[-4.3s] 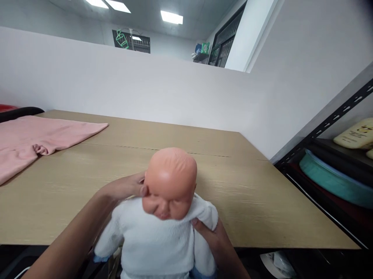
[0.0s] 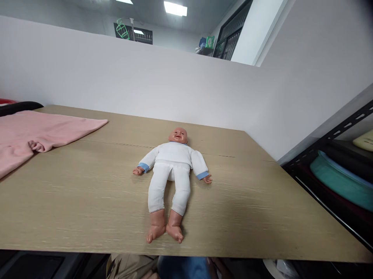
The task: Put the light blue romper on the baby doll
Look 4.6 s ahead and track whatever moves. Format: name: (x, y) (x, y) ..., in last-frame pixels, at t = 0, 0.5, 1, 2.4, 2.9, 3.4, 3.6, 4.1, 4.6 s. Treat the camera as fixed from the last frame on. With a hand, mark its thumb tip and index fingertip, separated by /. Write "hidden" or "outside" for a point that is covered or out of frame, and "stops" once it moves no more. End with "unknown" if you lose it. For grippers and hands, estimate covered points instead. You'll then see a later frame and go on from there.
light blue romper: (182, 269) (192, 265) (215, 228) (189, 239) (183, 249) (158, 254) (164, 248) (165, 236) (161, 244)

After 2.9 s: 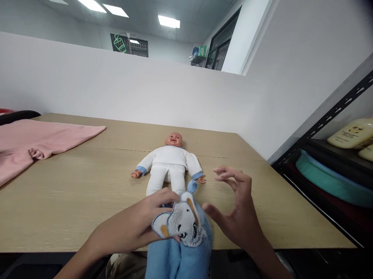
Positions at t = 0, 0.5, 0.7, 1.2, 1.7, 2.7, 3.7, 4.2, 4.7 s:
light blue romper: (181, 248) (157, 253) (162, 248) (163, 237) (160, 245) (163, 232) (163, 236) (164, 231) (166, 236)
left hand: (182, 235)/(184, 231) (170, 238)/(166, 235) (161, 248)/(164, 211) (153, 220)/(158, 210) (142, 237)/(155, 223) (139, 218)/(140, 229) (143, 219)/(146, 217) (145, 207)/(151, 198) (147, 208)/(147, 193)
right hand: (199, 206)/(214, 178) (167, 267)/(161, 239) (172, 237)/(161, 220) (168, 217)/(162, 204) (163, 260)/(152, 236) unknown

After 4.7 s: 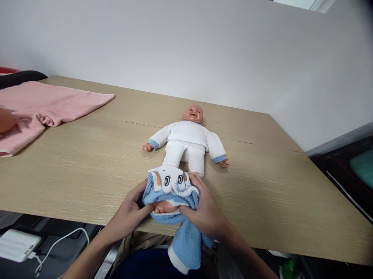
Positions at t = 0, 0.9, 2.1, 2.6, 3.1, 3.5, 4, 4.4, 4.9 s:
light blue romper: (176, 209) (177, 202) (179, 193) (185, 195) (193, 197) (194, 196) (194, 200) (193, 191) (192, 189)
left hand: (161, 198)/(161, 178) (159, 198)/(161, 179) (156, 179)/(162, 170) (174, 179)/(174, 156) (193, 185)/(197, 165) (206, 176)/(207, 169) (186, 203)/(196, 194) (196, 187)/(198, 185) (198, 190)/(202, 191)
right hand: (182, 205)/(177, 177) (177, 198)/(174, 178) (181, 188)/(184, 182) (199, 190)/(196, 179) (212, 174)/(214, 172) (218, 183)/(220, 174) (221, 194)/(208, 186) (215, 204)/(204, 199) (205, 206)/(205, 191)

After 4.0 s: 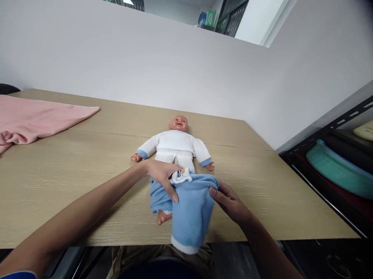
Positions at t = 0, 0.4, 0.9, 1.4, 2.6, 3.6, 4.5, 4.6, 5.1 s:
light blue romper: (184, 201) (182, 194) (182, 192) (183, 199) (182, 197) (179, 192) (174, 175) (174, 173) (178, 172)
left hand: (177, 205)/(185, 196) (184, 188)/(187, 187) (186, 191)/(190, 192) (189, 199)/(193, 193) (184, 197)/(190, 187) (190, 188)/(182, 178) (166, 153)/(162, 155) (167, 151)/(162, 153) (164, 155)/(163, 155)
right hand: (206, 192)/(195, 188) (202, 202)/(193, 200) (194, 206)/(193, 192) (198, 208)/(197, 193) (202, 205)/(202, 193) (201, 175)/(200, 179) (191, 155)/(193, 158) (188, 154)/(192, 155) (194, 154)/(195, 159)

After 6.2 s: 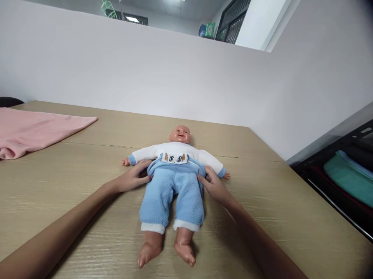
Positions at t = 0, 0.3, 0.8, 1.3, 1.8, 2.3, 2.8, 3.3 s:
baby doll in white clothes: (175, 172) (176, 171) (175, 176) (175, 180) (175, 178) (172, 177) (176, 185) (172, 188)
light blue romper: (174, 188) (174, 186) (173, 194) (173, 200) (175, 198) (172, 195) (170, 187) hidden
left hand: (154, 177)/(158, 168) (154, 162)/(158, 161) (155, 164)/(160, 163) (156, 174)/(159, 172) (150, 162)/(150, 165) (148, 160)/(147, 162) (150, 170)/(152, 168) unknown
right hand: (196, 175)/(197, 172) (199, 168)/(195, 165) (198, 167)/(192, 163) (196, 175)/(193, 173) (201, 167)/(199, 167) (173, 141)/(172, 141) (138, 162)/(132, 160) (158, 153)/(145, 153)

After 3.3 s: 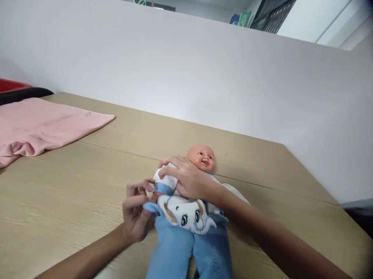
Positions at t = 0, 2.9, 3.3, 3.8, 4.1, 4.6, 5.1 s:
baby doll in white clothes: (190, 231) (194, 209) (199, 209) (195, 203) (198, 207) stops
right hand: (177, 178)/(162, 179) (189, 174)/(197, 180) (212, 180)/(213, 181) (229, 197)/(229, 195) (249, 218)/(251, 199) (257, 214)/(261, 203) (227, 194)/(233, 180)

